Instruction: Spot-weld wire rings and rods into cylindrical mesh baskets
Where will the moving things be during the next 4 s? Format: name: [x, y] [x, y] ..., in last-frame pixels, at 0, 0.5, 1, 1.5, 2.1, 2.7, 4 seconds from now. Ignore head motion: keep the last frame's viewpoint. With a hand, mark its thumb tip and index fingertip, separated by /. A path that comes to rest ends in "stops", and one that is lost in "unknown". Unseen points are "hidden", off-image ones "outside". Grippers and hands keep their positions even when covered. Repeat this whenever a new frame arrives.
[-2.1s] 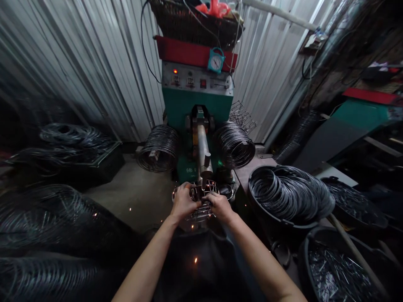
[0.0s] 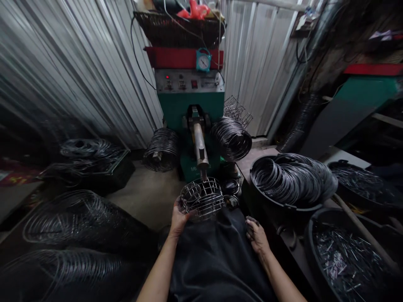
cylindrical wire mesh basket: [201, 199] [205, 202] [209, 206] [210, 212] [209, 209] [205, 198] [203, 185]
bunch of short metal rods: [250, 230] [246, 227] hidden hidden hidden hidden [232, 224]
right hand: [247, 220]/[247, 218] [241, 225]/[239, 226] [218, 210]/[216, 206] [216, 214]/[211, 214] [214, 217]/[209, 215] [208, 201]/[205, 200] [228, 216]/[228, 214]

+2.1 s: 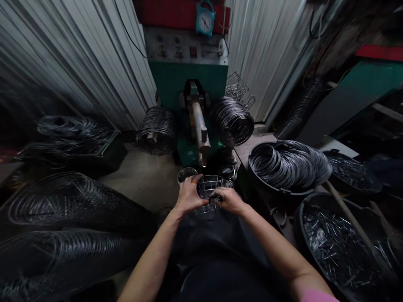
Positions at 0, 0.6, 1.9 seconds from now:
cylindrical wire mesh basket: [209, 193] [205, 182] [202, 170]
left hand: [205, 199]/[203, 176] [200, 185]/[197, 165] [201, 169]/[194, 153]
right hand: [213, 201]/[209, 199] [208, 186]/[204, 185] [227, 199]/[226, 198]

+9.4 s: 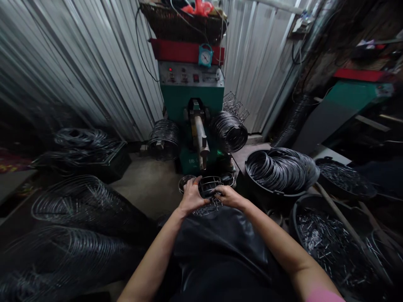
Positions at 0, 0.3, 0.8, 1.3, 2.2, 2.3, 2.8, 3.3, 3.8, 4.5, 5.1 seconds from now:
cylindrical wire mesh basket: [209, 194] [208, 193] [205, 188] [203, 185] [204, 180] [205, 179] [203, 176] [202, 175] [202, 176] [198, 178] [207, 189]
bunch of short metal rods: hidden hidden hidden hidden hidden hidden [234, 201] [235, 202] [235, 218] [235, 213] hidden
left hand: [208, 200]/[203, 176] [207, 199]/[203, 176] [203, 193]/[199, 171] [203, 186]/[201, 168] [202, 179]/[196, 163] [202, 179]/[196, 163] [201, 175]/[194, 159] [200, 173]/[191, 159] [201, 172]/[194, 157] [193, 182]/[181, 172] [203, 198]/[200, 176]
right hand: [215, 196]/[210, 195] [212, 200]/[208, 194] [209, 191]/[205, 190] [208, 184]/[204, 184] [208, 176]/[206, 169] [211, 175]/[211, 170] [230, 193]/[231, 193] [232, 195]/[234, 195] [232, 214]/[231, 214] [231, 211]/[229, 209] [212, 192]/[209, 186]

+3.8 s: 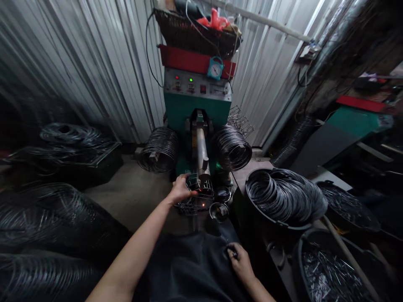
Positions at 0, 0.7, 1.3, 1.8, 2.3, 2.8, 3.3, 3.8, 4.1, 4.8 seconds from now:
cylindrical wire mesh basket: [198, 194] [192, 196] [202, 214] [201, 216] [201, 209] [200, 203] [201, 197] [200, 194] [199, 195] [201, 204]
left hand: [197, 191]/[191, 173] [186, 203]/[174, 189] [196, 227]/[195, 199] [195, 223]/[193, 197] [194, 213]/[195, 190] [197, 202]/[195, 184] [198, 197]/[192, 179] [197, 191]/[190, 176] [197, 191]/[191, 175] [198, 205]/[194, 184]
right hand: [228, 247]/[226, 247] [227, 244]/[225, 241] [207, 220]/[204, 212] [205, 228]/[199, 219] [206, 216]/[199, 213] [205, 204]/[199, 203] [217, 210]/[216, 210] [230, 237]/[228, 234] unknown

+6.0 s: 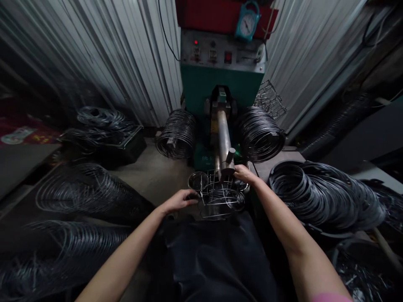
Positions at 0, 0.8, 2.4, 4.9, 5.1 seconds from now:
cylindrical wire mesh basket: [219, 199] [131, 257] hidden hidden hidden
left hand: [196, 200]/[198, 197] [114, 246]/[122, 242] [161, 221]/[163, 217] unknown
right hand: [227, 171]/[230, 177] [215, 194]/[219, 202] [216, 208]/[219, 214] unknown

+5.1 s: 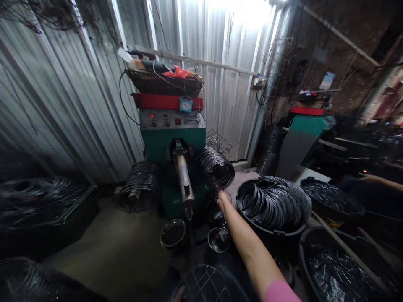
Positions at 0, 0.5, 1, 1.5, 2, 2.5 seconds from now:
round wire grid frame: hidden hidden outside [194, 288] stops
large wire ring: hidden [221, 177] [261, 175] [259, 216] [258, 253] [243, 257]
small wire ring with crossbars: hidden hidden hidden [140, 201] [132, 207] outside
right hand: [216, 186]/[215, 188] [218, 188]/[219, 192] [237, 165]/[236, 168] unknown

